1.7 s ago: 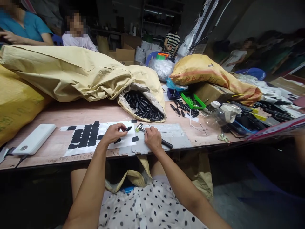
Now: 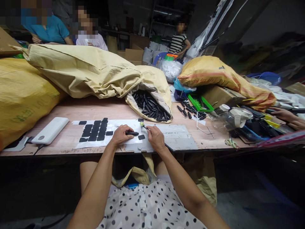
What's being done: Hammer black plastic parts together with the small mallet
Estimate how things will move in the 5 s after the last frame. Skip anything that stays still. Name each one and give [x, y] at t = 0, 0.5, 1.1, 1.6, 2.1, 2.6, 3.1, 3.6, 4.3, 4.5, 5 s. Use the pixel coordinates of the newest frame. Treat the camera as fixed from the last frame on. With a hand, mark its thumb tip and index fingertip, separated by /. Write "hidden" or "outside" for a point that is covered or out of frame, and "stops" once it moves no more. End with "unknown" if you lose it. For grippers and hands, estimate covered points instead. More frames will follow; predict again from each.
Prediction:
long black plastic part: [132, 134] [132, 133] [137, 155] hidden hidden hidden hidden hidden hidden hidden hidden
long black plastic part: hidden hidden hidden hidden hidden hidden [145, 110] [135, 135] stops
left hand: [133, 136]/[134, 133] [133, 135]/[133, 133] [138, 156]/[139, 157] [140, 165]/[135, 172] [139, 167]/[134, 172] [149, 122]/[147, 125] [146, 112]/[145, 111] [134, 137]/[134, 135] stops
right hand: [149, 130]/[145, 127] [152, 127]/[149, 125] [151, 128]/[150, 126] [151, 128]/[150, 126] [152, 128]/[150, 126] [151, 128]/[150, 127] [151, 129]/[149, 127] [151, 127]/[151, 127] [143, 136]/[137, 129] [142, 138]/[136, 132] [146, 136]/[141, 129]

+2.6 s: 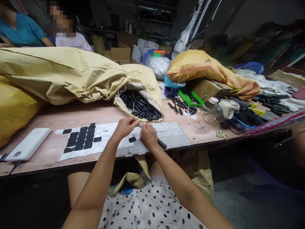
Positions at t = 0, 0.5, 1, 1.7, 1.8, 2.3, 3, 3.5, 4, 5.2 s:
small mallet with yellow-green tip and black handle: [150, 134] [150, 135] [151, 134] [145, 141] [145, 142] [148, 141] [150, 135] stops
long black plastic part: hidden [135, 111] [127, 138] [126, 137] [125, 137] [127, 137] [124, 138] hidden hidden hidden
left hand: [138, 123]/[138, 126] [137, 113]/[136, 112] [126, 140]/[126, 138] [125, 139]/[125, 137] [124, 139]/[125, 137] [125, 139]/[126, 137] [124, 141]/[126, 139] [127, 170]/[128, 176] unknown
right hand: [143, 129]/[142, 127] [143, 129]/[141, 128] [143, 128]/[143, 128] [134, 138]/[127, 132] [133, 140]/[127, 135] [138, 138]/[132, 131] [141, 133]/[136, 129] stops

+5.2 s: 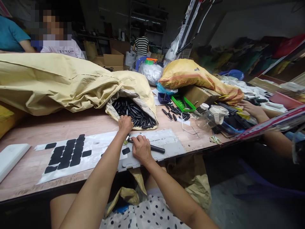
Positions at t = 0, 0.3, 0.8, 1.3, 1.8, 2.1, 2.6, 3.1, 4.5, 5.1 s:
small mallet with yellow-green tip and black handle: [145, 144] [146, 144] [146, 145] [138, 153] [142, 153] [144, 143] stops
long black plastic part: hidden [123, 131] [116, 148] [116, 148] [117, 148] [117, 148] [118, 163] hidden hidden hidden
left hand: [131, 122]/[132, 120] [124, 132]/[126, 131] [119, 149]/[119, 146] [119, 149]/[117, 150] [118, 149]/[119, 147] [119, 150]/[119, 147] [121, 164]/[123, 162] [127, 180]/[117, 193] [134, 125]/[135, 123] [116, 149]/[116, 146]
right hand: [134, 143]/[131, 140] [134, 143]/[132, 140] [135, 141]/[135, 141] [126, 150]/[120, 144] [131, 148]/[125, 143] [133, 140]/[129, 136] [132, 140]/[131, 140] [132, 141]/[131, 140] [132, 141]/[131, 141] [133, 140]/[131, 138]

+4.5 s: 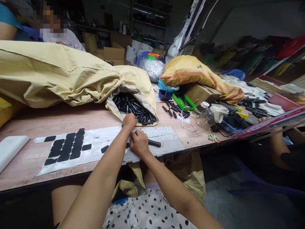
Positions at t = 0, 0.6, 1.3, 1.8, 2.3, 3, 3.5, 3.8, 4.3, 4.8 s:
small mallet with yellow-green tip and black handle: [142, 139] [142, 140] [137, 147] [140, 147] [143, 140] stops
long black plastic part: hidden [115, 143] [115, 142] [116, 142] [116, 143] [124, 178] hidden hidden hidden hidden
left hand: [134, 121]/[135, 119] [115, 144]/[116, 142] [115, 144]/[117, 143] [114, 143]/[118, 141] [117, 144]/[118, 141] [125, 177]/[124, 182] [120, 177]/[118, 182] [140, 154]/[139, 157] [141, 118]/[139, 116] [118, 137]/[120, 135]
right hand: [131, 137]/[131, 137] [132, 136]/[131, 135] [126, 144]/[119, 139] [129, 143]/[122, 139] [132, 136]/[129, 134] [131, 137]/[130, 135] stops

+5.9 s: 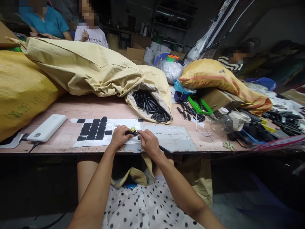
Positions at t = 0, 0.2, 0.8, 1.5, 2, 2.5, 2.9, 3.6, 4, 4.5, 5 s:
small mallet with yellow-green tip and black handle: [151, 141] [151, 140] [155, 134] [155, 134] [154, 134] [154, 135] [154, 135] [153, 134] [154, 137] [148, 139] [154, 136]
long black plastic part: [131, 132] [131, 133] [131, 132] [140, 163] hidden hidden hidden hidden hidden hidden hidden
long black plastic part: hidden hidden hidden hidden hidden hidden hidden [137, 127] [129, 131] stops
left hand: [132, 134]/[131, 133] [131, 134]/[132, 133] [132, 134]/[132, 133] [139, 161]/[141, 164] [133, 167]/[130, 173] [161, 128]/[161, 127] [159, 121]/[160, 121] [140, 127]/[140, 125] [131, 132]/[131, 130] [130, 133]/[130, 133] [130, 133]/[132, 130]
right hand: [140, 134]/[135, 130] [142, 134]/[137, 130] [146, 130]/[143, 127] [144, 129]/[143, 128] [144, 129]/[143, 129] [143, 129]/[142, 125] [143, 130]/[143, 126] [144, 129]/[143, 128] [144, 130]/[141, 127] [137, 134]/[134, 132] [143, 130]/[140, 126]

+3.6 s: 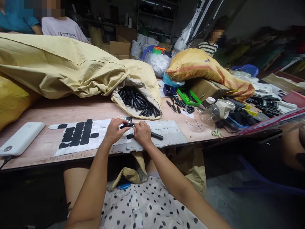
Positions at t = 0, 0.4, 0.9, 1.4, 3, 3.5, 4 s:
small mallet with yellow-green tip and black handle: [145, 132] [146, 134] [139, 137] [145, 133] stops
long black plastic part: [126, 126] [120, 131] [119, 131] [121, 131] hidden hidden hidden
left hand: [129, 126]/[130, 124] [121, 132]/[122, 130] [121, 133]/[121, 133] [121, 133]/[123, 130] [130, 164]/[126, 173] [143, 113]/[142, 118] [142, 108]/[141, 107]
right hand: [135, 127]/[135, 126] [135, 128]/[132, 126] [127, 133]/[124, 131] [134, 128]/[130, 125] [135, 127]/[134, 126] stops

